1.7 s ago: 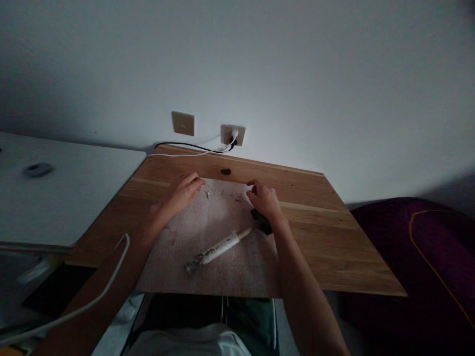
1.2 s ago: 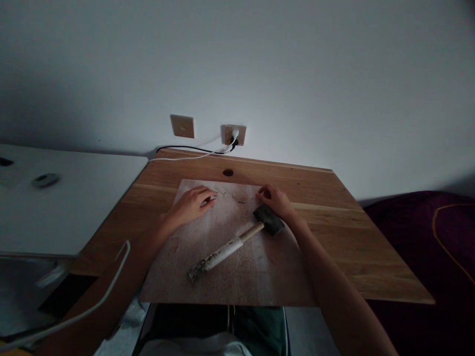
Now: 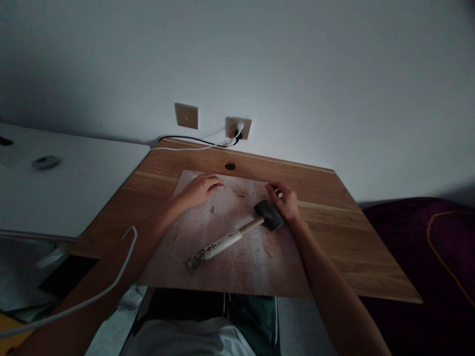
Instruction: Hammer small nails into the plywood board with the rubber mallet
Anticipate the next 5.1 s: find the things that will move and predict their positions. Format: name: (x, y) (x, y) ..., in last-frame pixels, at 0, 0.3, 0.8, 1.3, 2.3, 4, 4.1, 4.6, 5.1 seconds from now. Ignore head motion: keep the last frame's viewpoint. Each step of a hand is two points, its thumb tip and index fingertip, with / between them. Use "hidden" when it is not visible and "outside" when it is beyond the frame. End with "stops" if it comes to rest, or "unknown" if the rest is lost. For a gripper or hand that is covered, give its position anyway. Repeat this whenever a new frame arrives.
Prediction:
plywood board: (225, 227) (225, 227) (225, 227) (225, 227) (225, 227) (164, 207) (166, 205) (211, 213) (238, 223)
rubber mallet with white handle: (240, 232) (240, 232) (240, 232) (240, 232) (240, 232) (163, 208) (164, 207) (219, 216) (252, 227)
left hand: (218, 186)/(224, 188) (221, 186)/(219, 189) (226, 188)/(229, 186) (225, 185)/(226, 188) (216, 173)/(217, 176) unknown
right hand: (268, 186)/(264, 190) (244, 193)/(244, 196) (243, 189)/(244, 193) (238, 189)/(237, 191) (267, 200)/(264, 194) (221, 237)/(218, 226) (222, 237)/(218, 226) (270, 232)/(268, 227) (302, 244)/(299, 243)

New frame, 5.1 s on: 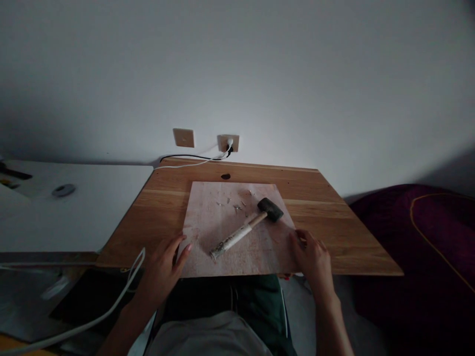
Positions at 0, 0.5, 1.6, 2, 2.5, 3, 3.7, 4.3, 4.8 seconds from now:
left hand: (190, 247)/(187, 238) (185, 255)/(183, 245) (224, 256)/(228, 246) (204, 265)/(219, 252) (210, 262)/(217, 255) (212, 264)/(217, 254) (211, 263)/(215, 253) (211, 262)/(216, 254) (211, 262)/(219, 257)
right hand: (293, 235)/(292, 235) (299, 234)/(298, 231) (251, 237)/(250, 228) stops

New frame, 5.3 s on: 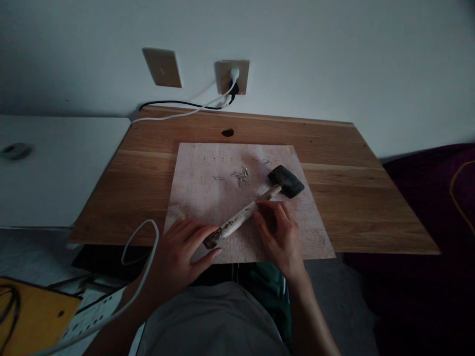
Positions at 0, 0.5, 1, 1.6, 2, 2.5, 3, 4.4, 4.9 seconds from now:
right hand: (257, 214)/(255, 205) (257, 213)/(255, 204) (257, 214)/(255, 205) (258, 214)/(255, 201) (256, 214)/(254, 197) (262, 206)/(255, 198) (244, 180)/(242, 182) (229, 244)/(224, 244) (229, 242)/(223, 245)

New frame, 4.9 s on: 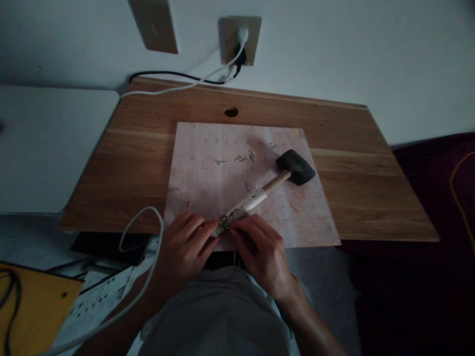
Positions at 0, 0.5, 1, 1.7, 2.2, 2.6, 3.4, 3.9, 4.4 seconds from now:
right hand: (234, 230)/(228, 233) (233, 232)/(228, 233) (231, 232)/(224, 233) (228, 237)/(224, 241) (232, 234)/(228, 241) (231, 236)/(226, 244) (246, 223)/(241, 227) (253, 215)/(248, 223) (266, 214)/(263, 217)

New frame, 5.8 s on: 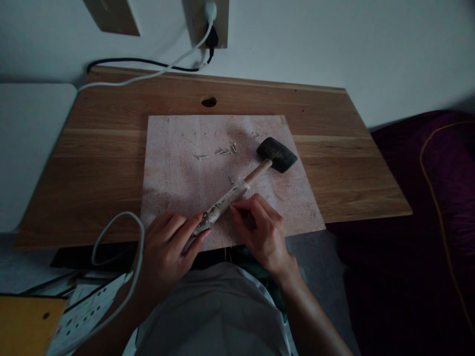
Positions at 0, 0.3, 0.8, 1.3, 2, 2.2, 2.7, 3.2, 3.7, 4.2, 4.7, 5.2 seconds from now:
rubber mallet with white handle: (245, 183) (246, 183) (246, 184) (247, 184) (245, 184) (245, 183) (246, 183) (245, 184) (244, 184) (246, 183) (243, 194) (248, 187)
left hand: (205, 228)/(205, 218) (205, 227)/(205, 218) (204, 227)/(204, 219) (205, 228)/(203, 219) (205, 228)/(203, 218) (205, 228)/(203, 219) (204, 227)/(204, 218) (204, 227)/(204, 219) (205, 227)/(205, 218) (205, 228)/(204, 218) (213, 239)/(209, 226) (185, 216)/(193, 210)
right hand: (236, 208)/(232, 215) (244, 202)/(240, 207) (234, 212)/(231, 218) (233, 213)/(230, 220) (233, 212)/(231, 219) (230, 216)/(228, 222) (234, 211)/(231, 218) (239, 208)/(235, 215) (239, 206)/(236, 213) (246, 204)/(242, 208) (236, 181)/(228, 181) (267, 184)/(268, 191)

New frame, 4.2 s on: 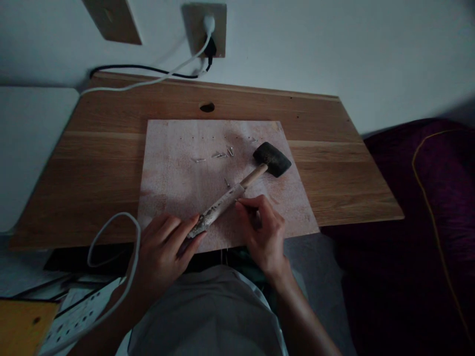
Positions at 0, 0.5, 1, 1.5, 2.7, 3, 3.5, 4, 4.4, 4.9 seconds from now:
rubber mallet with white handle: (242, 186) (239, 196) (244, 190) (244, 190) (267, 207) stops
small silver nail: hidden hidden (188, 192) (204, 204) (212, 202) (214, 194) (240, 201) (250, 179) (256, 175) (252, 172)
left hand: (201, 229)/(200, 220) (208, 241)/(204, 228) (181, 217)/(189, 211) (197, 203)/(203, 204) (207, 202)/(211, 207) (213, 201)/(214, 206) (233, 200)/(235, 203) (248, 185)/(244, 178) (256, 179)/(248, 175) (253, 170)/(247, 172)
right hand: (241, 207)/(237, 210) (232, 184)/(224, 184) (262, 187)/(263, 194) (263, 194)/(257, 185) (267, 193)/(262, 191) stops

